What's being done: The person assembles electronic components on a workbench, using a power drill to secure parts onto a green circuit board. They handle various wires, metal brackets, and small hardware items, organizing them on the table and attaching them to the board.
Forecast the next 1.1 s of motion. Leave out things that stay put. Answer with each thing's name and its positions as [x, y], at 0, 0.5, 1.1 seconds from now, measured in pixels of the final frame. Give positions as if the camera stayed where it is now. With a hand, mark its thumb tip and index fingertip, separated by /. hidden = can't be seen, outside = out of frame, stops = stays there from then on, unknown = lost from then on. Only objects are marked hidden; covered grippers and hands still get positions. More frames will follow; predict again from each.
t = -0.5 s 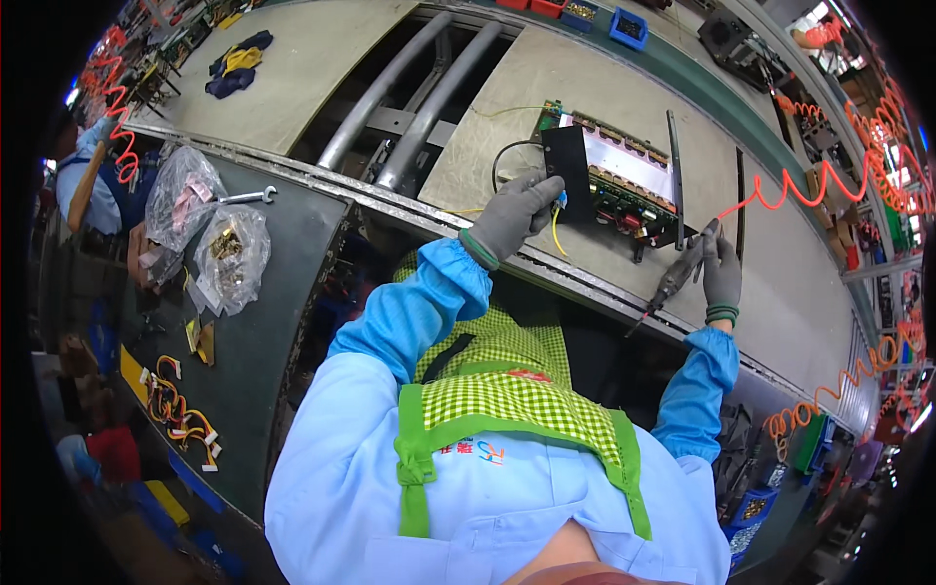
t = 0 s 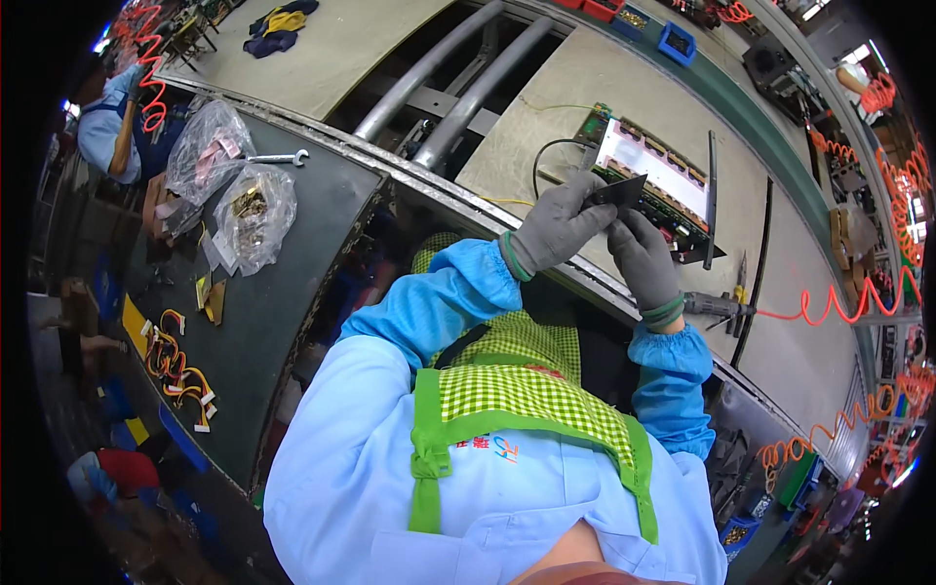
black metal end panel with blue socket: [619, 195] [591, 174] [598, 163]
left hand: [609, 209]/[608, 187] [594, 185]/[588, 209] [601, 186]/[607, 198]
right hand: [614, 224]/[604, 225] [601, 230]/[588, 238] [614, 226]/[592, 234]

